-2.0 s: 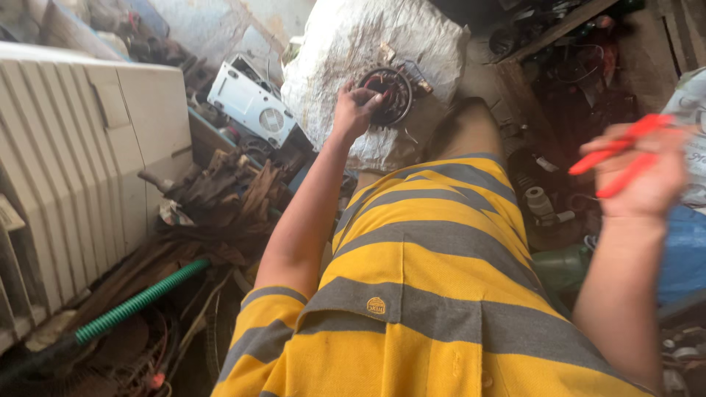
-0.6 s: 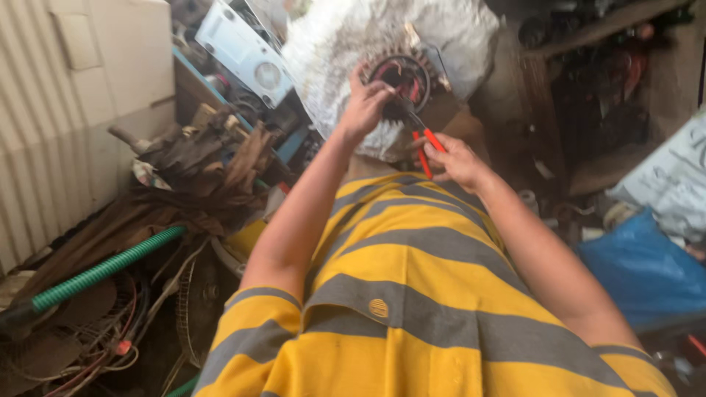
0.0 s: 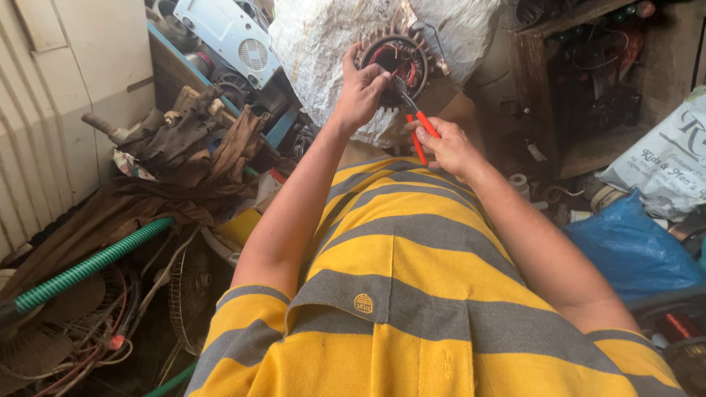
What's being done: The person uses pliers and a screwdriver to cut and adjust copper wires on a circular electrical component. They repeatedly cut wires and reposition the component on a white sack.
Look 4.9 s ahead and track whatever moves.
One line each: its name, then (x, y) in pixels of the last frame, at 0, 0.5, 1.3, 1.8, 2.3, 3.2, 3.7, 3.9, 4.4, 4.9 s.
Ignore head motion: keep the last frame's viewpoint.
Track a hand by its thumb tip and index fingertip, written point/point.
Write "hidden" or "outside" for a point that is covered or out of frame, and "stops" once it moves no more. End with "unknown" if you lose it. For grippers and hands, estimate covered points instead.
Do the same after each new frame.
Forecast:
red-handled pliers: (415, 114) (413, 114) (419, 116) (414, 116) (408, 114) (404, 105) (413, 57) (388, 48) (454, 84) (433, 115)
round finned motor stator with copper windings: (395, 67) (395, 69) (393, 70) (392, 71) (387, 70) (390, 70) (385, 67) (373, 69) (395, 66) (400, 61)
left hand: (385, 73)/(388, 83) (387, 74)/(389, 85) (382, 80)/(383, 93) (382, 80)/(384, 92) (378, 78)/(380, 89) (394, 66)/(398, 72) (383, 105)/(373, 95) (382, 101)/(374, 93) (396, 76)/(390, 71) (407, 80)/(402, 77)
right hand: (418, 131)/(408, 128) (417, 133)/(409, 130) (424, 126)/(417, 132) (424, 125)/(415, 136) (414, 121)/(408, 131) (409, 112)/(407, 123) (394, 96)/(416, 74) (385, 75)/(403, 58) (449, 108)/(456, 108) (438, 152)/(429, 131)

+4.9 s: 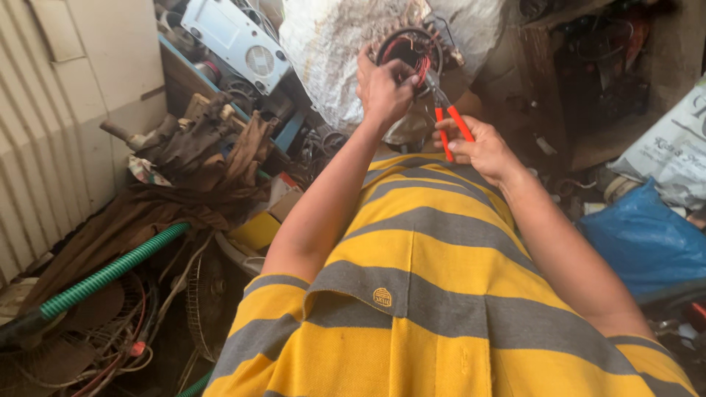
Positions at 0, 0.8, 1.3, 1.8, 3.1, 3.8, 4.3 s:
red-handled pliers: (443, 110) (435, 109) (437, 105) (436, 107) (437, 105) (450, 77) (423, 36)
round finned motor stator with copper windings: (409, 58) (411, 58) (417, 57) (412, 61) (404, 64) (397, 67) (395, 62)
left hand: (417, 77)/(411, 74) (409, 79)/(405, 68) (415, 75)/(409, 65) (411, 80)/(406, 74) (400, 91)/(390, 89) (389, 78)/(390, 67) (390, 82)/(396, 68)
right hand: (451, 147)/(440, 127) (446, 143)/(431, 123) (447, 136)/(437, 123) (449, 117)/(453, 136) (441, 112)/(445, 130) (425, 118)/(446, 88) (408, 55)/(434, 26)

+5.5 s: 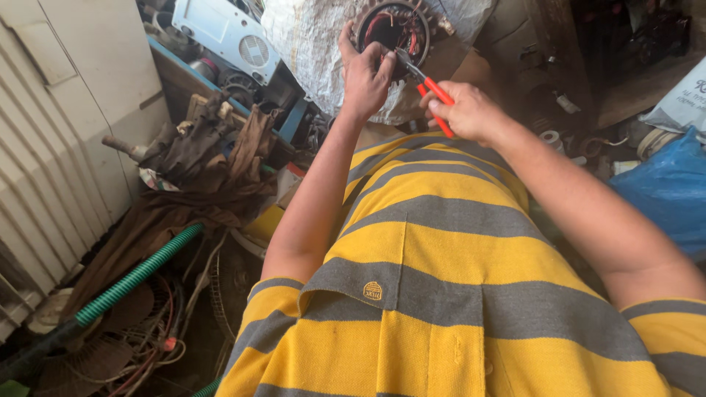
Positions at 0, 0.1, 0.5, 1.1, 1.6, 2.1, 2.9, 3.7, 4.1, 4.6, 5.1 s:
red-handled pliers: (426, 86) (427, 85) (430, 83) (431, 80) (405, 9) (494, 3) (422, 84) (428, 69) (420, 82) (417, 81) (426, 73)
right hand: (430, 105)/(424, 105) (432, 97)/(430, 106) (431, 88)/(434, 101) (435, 92)/(443, 100) (399, 61)/(421, 34) (475, 43)/(486, 23) (428, 103)/(422, 94) (436, 94)/(436, 81) (421, 90)/(423, 108) (418, 93)/(416, 107) (433, 88)/(431, 68)

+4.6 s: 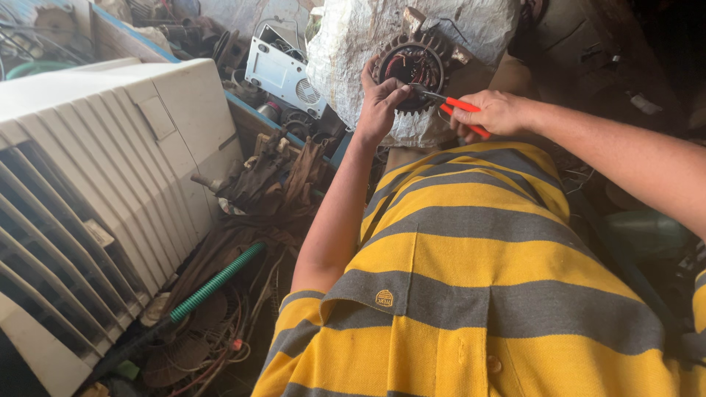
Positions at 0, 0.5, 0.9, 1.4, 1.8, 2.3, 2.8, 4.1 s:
red-handled pliers: (447, 104) (456, 95) (452, 102) (448, 103) (451, 108) (449, 106) (448, 94) (548, 43)
round finned motor stator with copper windings: (413, 71) (413, 72) (415, 70) (407, 73) (413, 72) (414, 72) (427, 64) (416, 67)
left hand: (409, 81)/(414, 87) (412, 83)/(415, 89) (411, 84)/(411, 90) (404, 87)/(405, 94) (405, 87)/(396, 72) (409, 86)/(389, 54) (428, 90)/(411, 48) (426, 95)/(423, 82)
right hand: (448, 115)/(449, 128) (463, 109)/(461, 90) (456, 109)/(459, 124) (446, 113)/(444, 127) (456, 122)/(446, 128) (454, 121)/(447, 128) (451, 110)/(462, 118) (510, 88)/(537, 97)

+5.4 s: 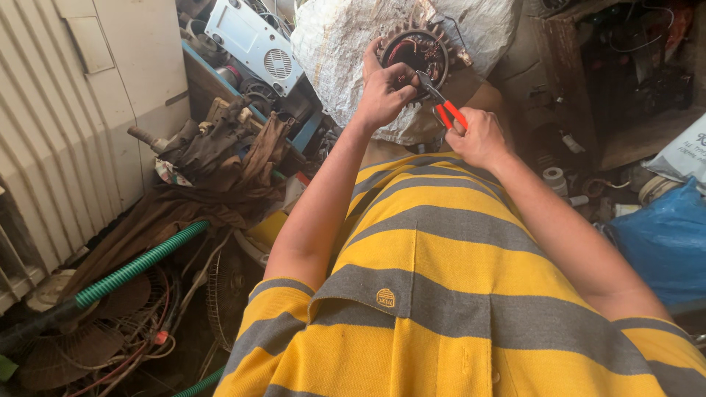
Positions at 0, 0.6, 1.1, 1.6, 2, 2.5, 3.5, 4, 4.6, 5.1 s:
red-handled pliers: (442, 104) (436, 30) (499, 94) (454, 107) (458, 103) (463, 99) (466, 101) (480, 89) (422, 113) (435, 23)
left hand: (411, 89)/(411, 83) (410, 83)/(410, 64) (412, 81)/(411, 73) (419, 83)/(417, 79) (425, 79)/(421, 81) (424, 85)/(418, 83) (422, 92)/(416, 87) (424, 103)/(417, 88) (415, 88)/(408, 81) (417, 105)/(411, 79)
right hand: (450, 130)/(462, 133) (417, 60)/(440, 42) (493, 123)/(498, 120) (464, 138)/(449, 126) (467, 129)/(457, 123) (470, 109)/(468, 121) (474, 109)/(478, 125) (471, 106)/(482, 106) (413, 128)/(422, 117) (414, 75)/(442, 44)

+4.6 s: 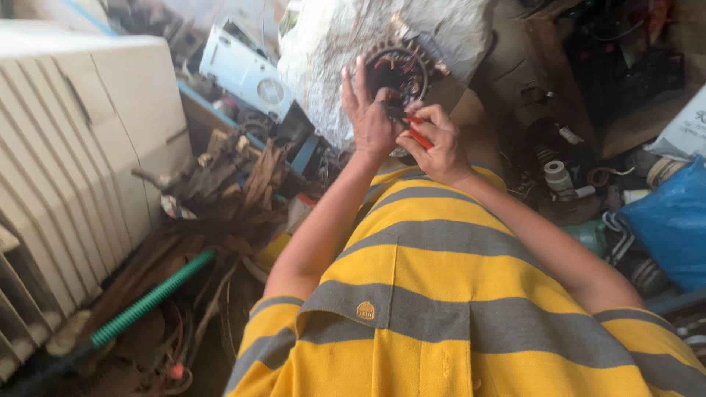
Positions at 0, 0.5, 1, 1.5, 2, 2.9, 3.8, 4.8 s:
red-handled pliers: (410, 124) (412, 37) (418, 33) (659, 11) hidden hidden hidden outside
round finned motor stator with copper windings: (396, 76) (391, 75) (390, 75) (385, 79) (383, 76) (365, 88) (391, 116) (387, 78)
left hand: (402, 100)/(395, 94) (406, 116)/(397, 93) (397, 118)/(391, 85) (341, 90)/(357, 62) (358, 85)/(386, 23) (362, 80)/(373, 54) (388, 129)/(374, 135) (393, 98)/(340, 98)
right hand: (404, 138)/(412, 127) (400, 88)/(421, 56) (393, 70)/(423, 46) (660, 23)/(655, 31) unknown

